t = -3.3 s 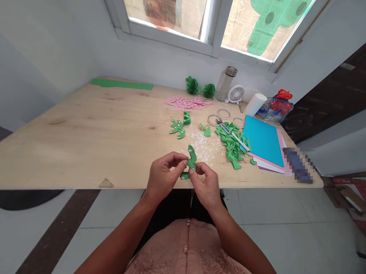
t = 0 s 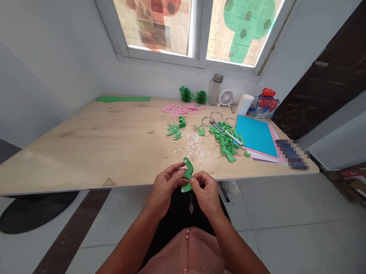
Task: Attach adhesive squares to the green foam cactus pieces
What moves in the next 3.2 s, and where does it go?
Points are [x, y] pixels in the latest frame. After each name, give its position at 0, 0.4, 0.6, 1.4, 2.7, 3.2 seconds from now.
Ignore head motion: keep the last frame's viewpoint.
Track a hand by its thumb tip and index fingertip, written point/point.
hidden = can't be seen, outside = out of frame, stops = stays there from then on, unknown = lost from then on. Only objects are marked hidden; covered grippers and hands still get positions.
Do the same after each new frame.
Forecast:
green foam cactus piece: [188, 174] [185, 166] [186, 163] [190, 158] [186, 161] [186, 161]
left hand: [186, 170]/[186, 163] [189, 166]/[186, 163] [190, 162]/[187, 159] [190, 170]/[192, 164] [186, 170]/[188, 161] [186, 171]/[188, 161]
right hand: [191, 179]/[191, 184] [190, 172]/[190, 176] [190, 170]/[190, 173] [196, 161]/[194, 163] [190, 168]/[188, 161] [192, 167]/[188, 163]

